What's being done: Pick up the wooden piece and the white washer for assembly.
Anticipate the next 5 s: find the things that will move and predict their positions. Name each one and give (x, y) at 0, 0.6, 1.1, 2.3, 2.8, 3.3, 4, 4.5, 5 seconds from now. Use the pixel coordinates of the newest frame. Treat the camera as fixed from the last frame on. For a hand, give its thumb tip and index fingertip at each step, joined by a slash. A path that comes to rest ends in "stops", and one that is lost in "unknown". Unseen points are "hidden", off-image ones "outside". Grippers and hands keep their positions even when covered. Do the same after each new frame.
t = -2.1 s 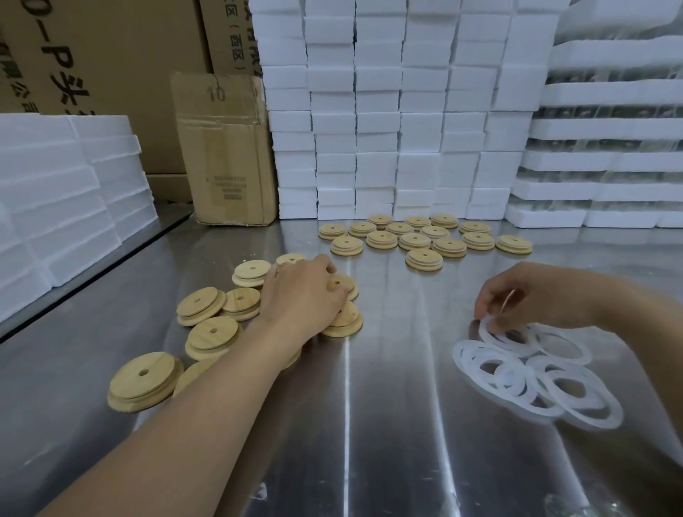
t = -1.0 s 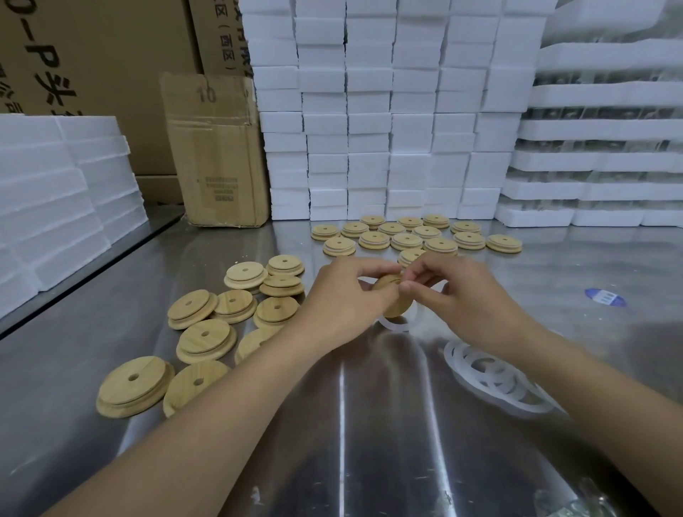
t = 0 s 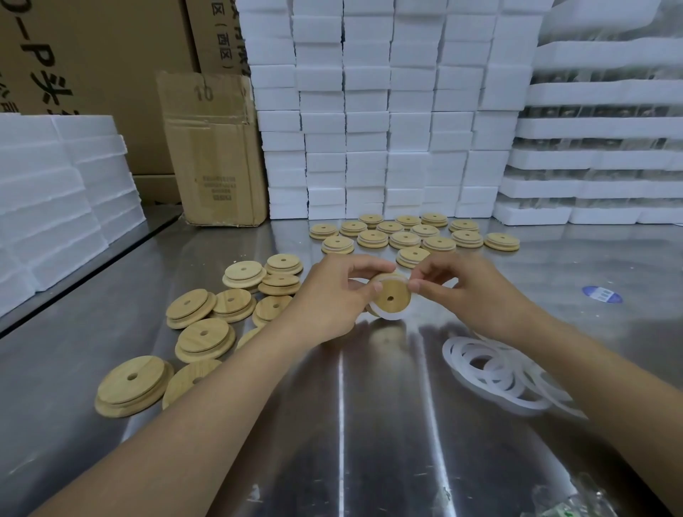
round wooden lid: (391, 295) (393, 291) (383, 279) (387, 299) (385, 303) (376, 289) (403, 312) (400, 311) (406, 310)
white ring washer: (388, 297) (393, 289) (384, 276) (388, 297) (386, 302) (376, 289) (403, 317) (397, 316) (405, 315)
left hand: (378, 282)/(393, 265) (389, 273)/(394, 261) (379, 264)/(383, 251) (385, 275)/(387, 266) (390, 281)/(389, 271) (375, 265)/(378, 258) (379, 311)/(374, 301) (377, 308)/(373, 301) (374, 302)/(371, 295)
right hand: (408, 284)/(412, 291) (406, 270)/(407, 275) (412, 273)/(415, 282) (405, 276)/(404, 285) (404, 275)/(402, 286) (399, 279)/(403, 286) (414, 298)/(421, 297) (389, 310)/(397, 309) (384, 322)/(408, 311)

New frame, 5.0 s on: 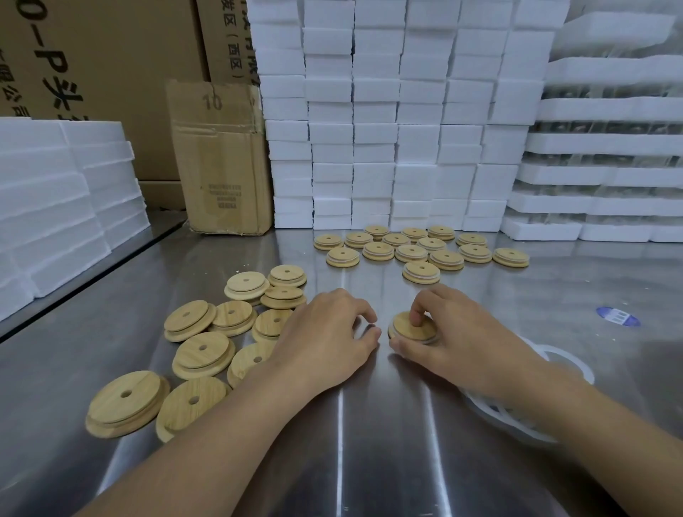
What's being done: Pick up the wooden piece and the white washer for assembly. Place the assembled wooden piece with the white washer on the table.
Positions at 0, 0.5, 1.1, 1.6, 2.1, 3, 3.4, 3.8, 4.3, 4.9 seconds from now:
round wooden lid: (413, 328) (374, 265) stops
white ring washer: (412, 334) (373, 269) stops
pale round wooden lid: (246, 285) (246, 285) (310, 291) (372, 298) (389, 316) (407, 322) (406, 319) stops
white ring washer: hidden hidden (484, 378) (487, 383) (477, 364) (403, 320) stops
left hand: (380, 319)/(376, 311) (340, 287)/(343, 278) (260, 284)/(266, 272) (376, 315)/(388, 272) (373, 326)/(406, 287) (399, 305)/(415, 288) (391, 306)/(403, 295) (393, 303)/(402, 299) (390, 303)/(400, 297) (395, 295)/(399, 282)
right hand: (390, 340)/(415, 329) (399, 316)/(422, 269) (481, 329)/(461, 330) (464, 367)/(460, 361) (465, 337)/(468, 346) (414, 298)/(412, 301) (419, 299)/(420, 305) (420, 300)/(421, 306) (423, 306)/(425, 312) (411, 296)/(414, 302)

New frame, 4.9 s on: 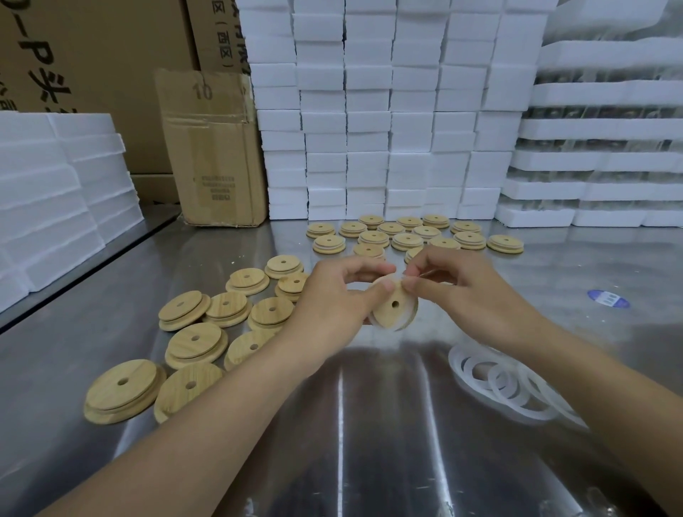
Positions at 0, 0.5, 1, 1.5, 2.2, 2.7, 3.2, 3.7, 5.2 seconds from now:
pale round wooden lid: (394, 303) (382, 289) (387, 298) (386, 294) (379, 286) (376, 280) (376, 278) (421, 313) (395, 267)
white ring washer: (394, 303) (382, 290) (388, 296) (386, 293) (381, 284) (378, 282) (377, 279) (421, 318) (396, 273)
round wooden lid: (331, 327) (331, 327) (331, 327) (331, 327) (331, 327) (331, 327) (331, 327) (331, 327) (346, 316)
left hand: (388, 281)/(392, 268) (373, 274)/(379, 254) (385, 281)/(386, 268) (386, 276)/(385, 263) (376, 272)/(381, 265) (373, 259)/(375, 253) (371, 259)/(366, 250) (332, 245)/(338, 238) (359, 316)/(355, 296)
right hand: (404, 281)/(408, 288) (401, 285)/(407, 295) (412, 279)/(414, 285) (406, 277)/(406, 283) (410, 283)/(406, 272) (385, 301)/(385, 253) (388, 299)/(387, 255) (426, 296)/(428, 300) (531, 315)/(533, 321)

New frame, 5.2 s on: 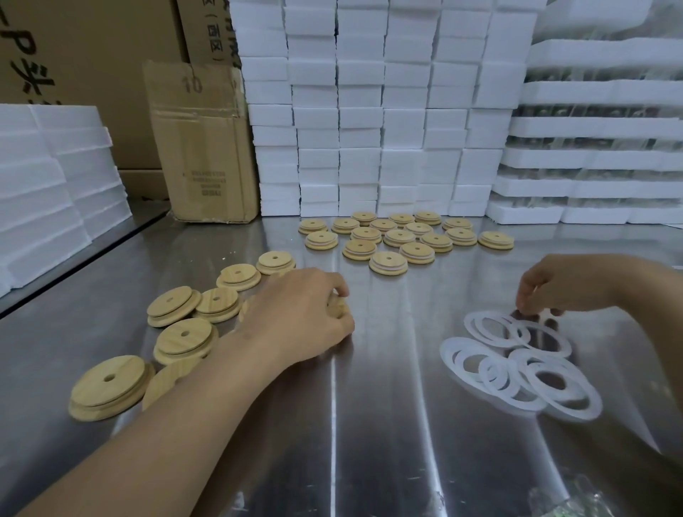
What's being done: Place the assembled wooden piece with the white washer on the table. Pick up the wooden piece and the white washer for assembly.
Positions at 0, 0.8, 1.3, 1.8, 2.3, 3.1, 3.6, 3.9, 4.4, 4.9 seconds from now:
round wooden lid: (337, 308) (367, 300) (363, 298) (376, 302) (379, 304) (375, 303) (374, 298) (381, 289) (377, 282) (377, 288)
white ring washer: (542, 338) (429, 261) (381, 307) (381, 307) (377, 305) (374, 300) (371, 297) (377, 285) (375, 280) (376, 289)
left hand: (351, 310)/(347, 291) (390, 289)/(369, 290) (354, 274)/(372, 271) (373, 295)/(393, 267) (374, 285)/(414, 263) (358, 280)/(384, 262) (353, 280)/(381, 262) (361, 281)/(378, 251) (365, 267)/(370, 252) (372, 269)/(373, 258)
right hand: (521, 308)/(522, 315) (428, 260)/(422, 263) (391, 290)/(391, 289) (389, 283)/(390, 289) (387, 279)/(389, 286) (397, 287)/(402, 294) (392, 302)/(401, 307) (399, 278)/(401, 283) (398, 267)/(399, 278) (396, 273)/(398, 279)

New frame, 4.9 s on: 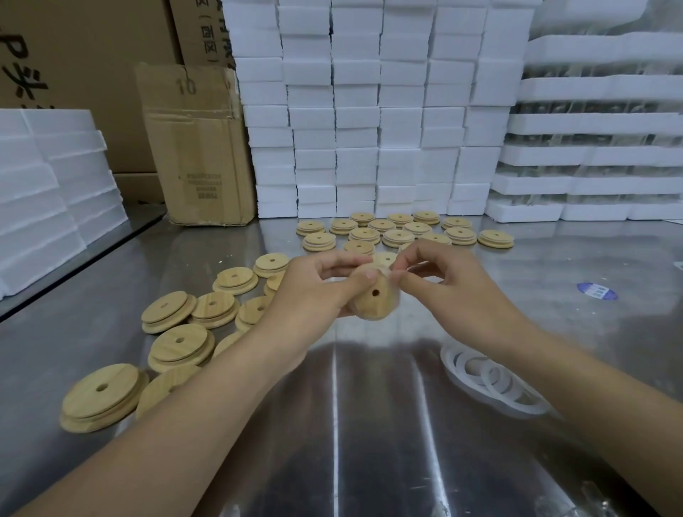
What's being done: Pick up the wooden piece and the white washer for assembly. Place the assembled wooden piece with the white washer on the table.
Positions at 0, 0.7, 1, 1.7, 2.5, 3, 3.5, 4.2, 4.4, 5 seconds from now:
round wooden lid: (375, 292) (386, 288) (366, 272) (368, 278) (379, 291) (437, 286) (430, 274) stops
white ring washer: (375, 291) (389, 285) (366, 273) (368, 279) (379, 294) (437, 290) (430, 277) stops
round wooden lid: (275, 284) (275, 284) (275, 284) (275, 284) (275, 284) (275, 284) (275, 284) (275, 284) (275, 284) (338, 296)
left hand: (371, 271)/(371, 260) (382, 272)/(381, 260) (357, 259)/(356, 247) (367, 269)/(371, 247) (379, 276)/(377, 260) (350, 263)/(361, 257) (353, 267)/(363, 265) (312, 302)/(312, 291) (336, 305)/(349, 297) (340, 302)/(329, 278)
right hand: (395, 274)/(397, 281) (410, 256)/(407, 265) (404, 256)/(407, 264) (503, 182)/(507, 184) (394, 272)/(386, 264) (443, 269)/(444, 264) (458, 285)/(439, 266) (479, 285)/(476, 290) (498, 330)/(490, 321) (477, 311)/(476, 306)

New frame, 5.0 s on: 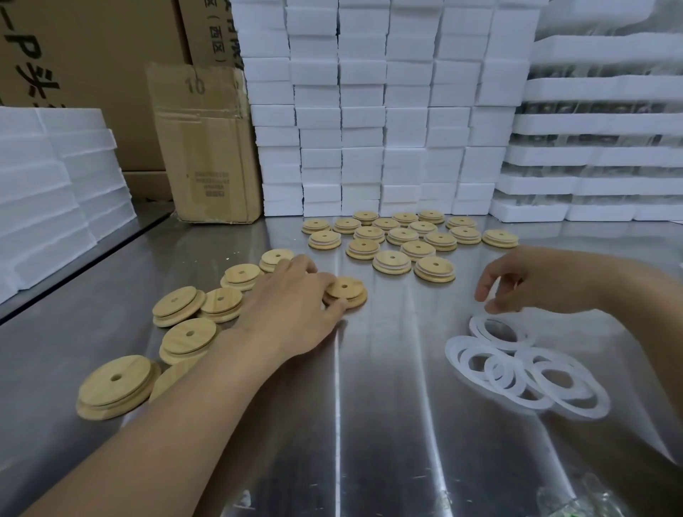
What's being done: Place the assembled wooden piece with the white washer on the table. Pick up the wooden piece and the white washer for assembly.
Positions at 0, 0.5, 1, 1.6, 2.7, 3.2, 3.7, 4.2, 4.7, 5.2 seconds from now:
round wooden lid: (345, 292) (369, 308) (383, 304) (391, 306) (380, 303) (392, 303) (392, 303) (390, 297) (398, 299) (405, 290)
white ring washer: (502, 320) (448, 298) (403, 321) (389, 305) (383, 300) (394, 301) (393, 301) (392, 294) (398, 299) (407, 288)
left hand: (345, 299)/(334, 275) (384, 317)/(363, 287) (377, 297)/(396, 274) (384, 287)/(396, 269) (370, 291)/(384, 274) (379, 293)/(379, 275) (376, 308)/(367, 308) (375, 298)/(363, 314) (383, 313)/(371, 321) (382, 288)/(375, 297)
right hand: (481, 309)/(480, 304) (443, 283)/(449, 284) (393, 299)/(399, 303) (394, 285)/(400, 286) (407, 300)/(412, 304) (392, 298)/(389, 281) (401, 299)/(398, 283) (397, 297)/(407, 282) (399, 285)/(389, 284) (401, 275)/(392, 276)

